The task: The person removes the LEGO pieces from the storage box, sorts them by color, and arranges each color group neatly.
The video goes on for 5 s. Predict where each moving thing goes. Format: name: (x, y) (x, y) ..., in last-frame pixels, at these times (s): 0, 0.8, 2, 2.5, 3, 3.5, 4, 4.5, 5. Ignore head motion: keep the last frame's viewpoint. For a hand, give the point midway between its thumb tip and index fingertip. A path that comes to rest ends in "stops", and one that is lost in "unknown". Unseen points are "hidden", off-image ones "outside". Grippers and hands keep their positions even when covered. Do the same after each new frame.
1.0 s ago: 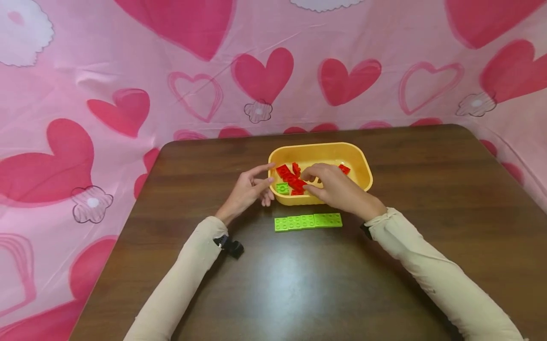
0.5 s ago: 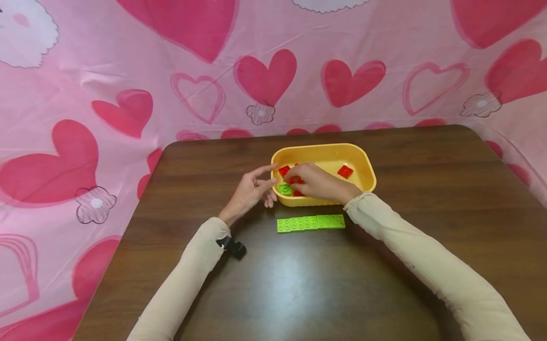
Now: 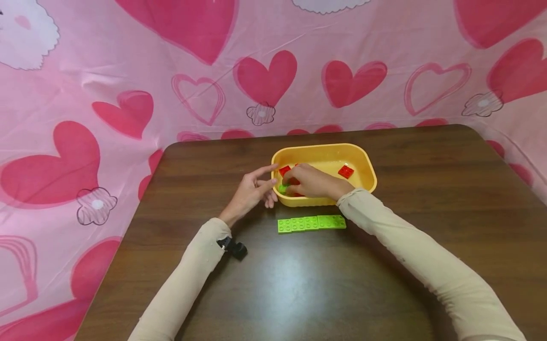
green square LEGO plate: (284, 189) (318, 177) (362, 221) (360, 224) (356, 227) stops
right hand: (283, 191) (318, 181) (366, 227) (365, 232) (360, 234) (358, 231) (359, 225) (352, 183) (340, 181)

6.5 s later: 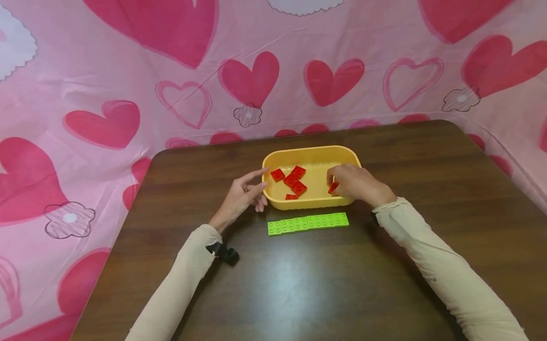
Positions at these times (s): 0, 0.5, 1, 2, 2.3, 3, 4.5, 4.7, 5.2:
red square LEGO plate: (333, 188) (328, 180) (317, 176) (279, 228) (272, 243) stops
right hand: (333, 191) (323, 184) (312, 181) (275, 235) (270, 248) (275, 246) (283, 197) stops

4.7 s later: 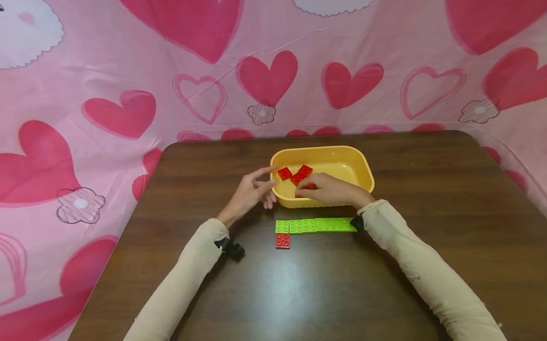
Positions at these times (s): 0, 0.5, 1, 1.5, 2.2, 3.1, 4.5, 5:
red square LEGO plate: (298, 196) (294, 196) (294, 196) (297, 192) (292, 239) (300, 248) (295, 241) (293, 242)
right hand: (296, 198) (295, 198) (293, 198) (297, 192) (295, 227) (296, 259) (295, 247) (293, 245)

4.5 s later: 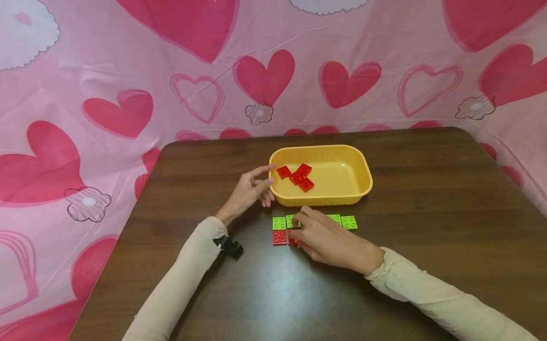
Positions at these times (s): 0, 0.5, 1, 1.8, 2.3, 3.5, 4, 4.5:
red square LEGO plate: (306, 185) (306, 185) (306, 185) (305, 185) (306, 179) (316, 177) (313, 199) (308, 235)
right hand: (294, 245) (292, 243) (291, 240) (304, 185) (302, 184) (315, 175) (312, 201) (306, 235)

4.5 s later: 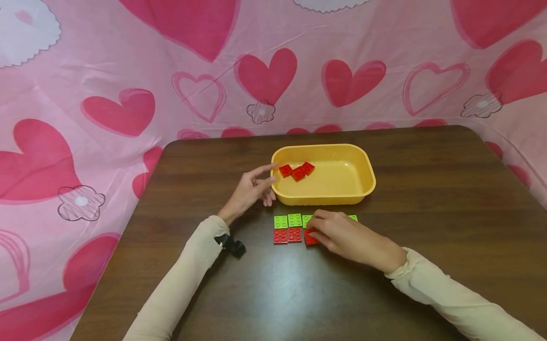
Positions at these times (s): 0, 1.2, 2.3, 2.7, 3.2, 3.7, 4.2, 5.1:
red square LEGO plate: (308, 168) (308, 168) (307, 176) (314, 181) (326, 175) (324, 216) (326, 245) (323, 241)
right hand: (310, 238) (308, 240) (308, 178) (313, 186) (325, 172) (323, 215) (322, 245) (326, 247)

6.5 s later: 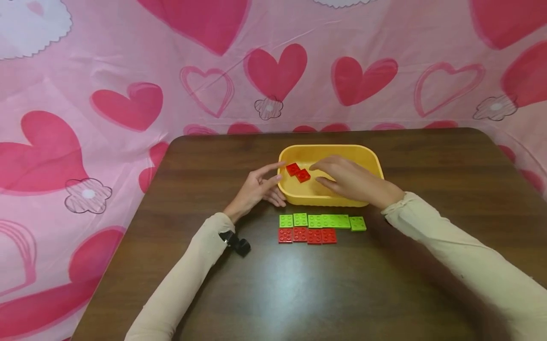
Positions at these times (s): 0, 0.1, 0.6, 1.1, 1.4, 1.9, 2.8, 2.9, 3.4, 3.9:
red square LEGO plate: (303, 175) (303, 175) (304, 175) (310, 177) (314, 175) (326, 167) (348, 222) (348, 228) (347, 241) (345, 237)
right hand: (315, 179) (312, 180) (306, 181) (307, 183) (309, 182) (323, 162) (347, 223) (346, 230) (345, 240) (349, 244)

